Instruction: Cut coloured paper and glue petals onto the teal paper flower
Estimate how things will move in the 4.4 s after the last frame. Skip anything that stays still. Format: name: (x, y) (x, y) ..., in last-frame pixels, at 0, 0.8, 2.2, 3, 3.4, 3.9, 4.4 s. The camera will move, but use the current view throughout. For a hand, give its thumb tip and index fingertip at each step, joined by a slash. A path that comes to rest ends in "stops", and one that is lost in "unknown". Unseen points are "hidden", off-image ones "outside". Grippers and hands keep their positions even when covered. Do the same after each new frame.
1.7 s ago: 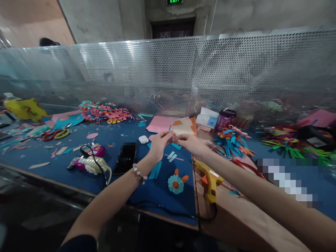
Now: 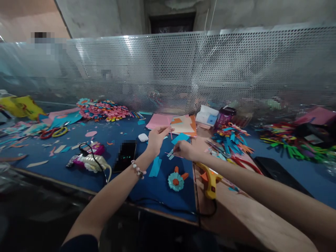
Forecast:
thin pink paper strip: (172, 154) (170, 155) (171, 155) (168, 130) stops
right hand: (175, 155)/(174, 154) (174, 155)/(173, 156) (177, 158)/(175, 159) (170, 127)/(169, 129) (171, 128)/(172, 129) (172, 131)/(172, 129) (176, 129)/(175, 130)

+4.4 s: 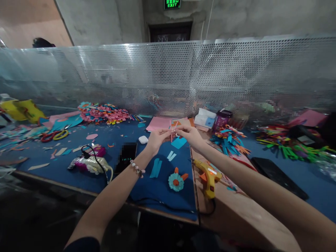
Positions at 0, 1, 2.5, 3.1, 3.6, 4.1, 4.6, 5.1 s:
thin pink paper strip: (172, 131) (173, 135) (174, 137) (175, 140) (175, 142) (175, 142) stops
thin pink paper strip: (171, 130) (173, 135) (174, 137) (175, 140) (175, 142) (175, 142) stops
left hand: (172, 132)/(174, 131) (175, 134)/(175, 132) (176, 136)/(177, 135) (177, 137)/(179, 136) (176, 139)/(179, 140) (176, 141)/(178, 142) (176, 143)/(179, 145) (177, 143)/(179, 144)
right hand: (176, 130)/(175, 132) (175, 131)/(174, 133) (175, 133)/(173, 133) (176, 133)/(175, 134) (177, 135)/(175, 136) (178, 138)/(174, 135) (179, 139)/(177, 138) (180, 139)/(178, 138)

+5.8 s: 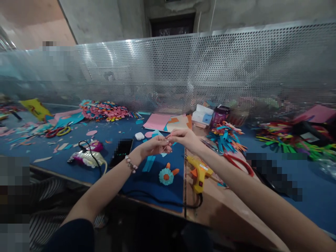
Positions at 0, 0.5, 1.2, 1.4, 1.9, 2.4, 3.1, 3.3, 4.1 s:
thin pink paper strip: (168, 142) (171, 141) (169, 134) (169, 134) (167, 135) (167, 132) stops
thin pink paper strip: (168, 142) (171, 141) (169, 134) (169, 134) (167, 135) (167, 132) stops
left hand: (168, 143)/(170, 145) (172, 142)/(174, 144) (169, 133)/(172, 133) (168, 133)/(172, 132) (168, 131)/(171, 131) stops

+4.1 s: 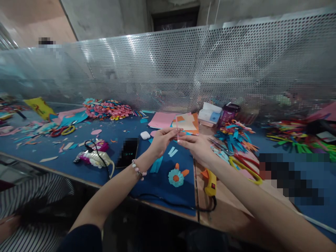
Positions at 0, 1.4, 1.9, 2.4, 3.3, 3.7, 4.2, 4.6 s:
thin pink paper strip: (178, 132) (178, 130) (177, 129) (175, 128) (173, 136) (172, 137) (178, 134) (179, 138)
thin pink paper strip: (178, 132) (179, 130) (178, 129) (176, 128) (173, 136) (172, 137) (178, 134) (179, 138)
left hand: (177, 130)/(181, 130) (180, 137)/(183, 140) (180, 134)/(182, 135) (178, 133)/(180, 135) (172, 130)/(173, 131) (171, 128)/(172, 131) (179, 132)/(180, 133) (178, 131)/(180, 133)
right hand: (178, 142)/(177, 140) (180, 143)/(180, 145) (179, 139)/(177, 141) (178, 140)/(176, 141) (176, 146)/(176, 148) (176, 145)/(173, 147) (179, 140)/(178, 144) (179, 142)/(178, 146)

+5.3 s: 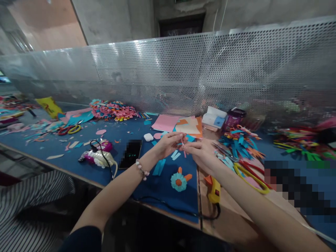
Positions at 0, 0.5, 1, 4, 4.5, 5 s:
thin pink paper strip: (184, 147) (182, 146) (185, 150) (158, 162) (160, 160) (186, 159)
thin pink paper strip: (184, 147) (182, 146) (185, 150) (158, 162) (160, 160) (186, 159)
large scissors with red and yellow handles: (237, 164) (237, 164) (237, 164) hidden (279, 159) (273, 172)
left hand: (182, 135)/(185, 136) (185, 140)/(187, 140) (189, 145)/(190, 146) (162, 155)/(161, 157) (165, 152)/(165, 155) (192, 150)/(191, 154)
right hand: (183, 148)/(183, 151) (189, 137)/(187, 142) (191, 140)/(190, 144) unknown

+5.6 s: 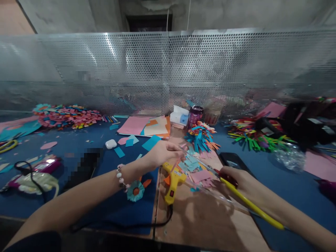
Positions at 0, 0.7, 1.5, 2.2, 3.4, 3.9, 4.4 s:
thin pink paper strip: (180, 158) (189, 154) (188, 160) (146, 176) (109, 179) (109, 179) (151, 166)
thin pink paper strip: (180, 158) (189, 154) (188, 160) (146, 176) (109, 179) (109, 179) hidden
large scissors with red and yellow handles: (218, 176) (222, 177) (222, 170) (153, 168) hidden hidden hidden
left hand: (184, 154)/(187, 156) (196, 158)/(197, 160) (192, 160)/(193, 163) (150, 184)/(145, 170) (113, 171)/(112, 176) (113, 171)/(112, 175) (150, 168)/(148, 172)
right hand: (214, 183)/(220, 185) (219, 183)/(227, 188) (217, 175)/(225, 182) (142, 184)/(149, 184) unknown

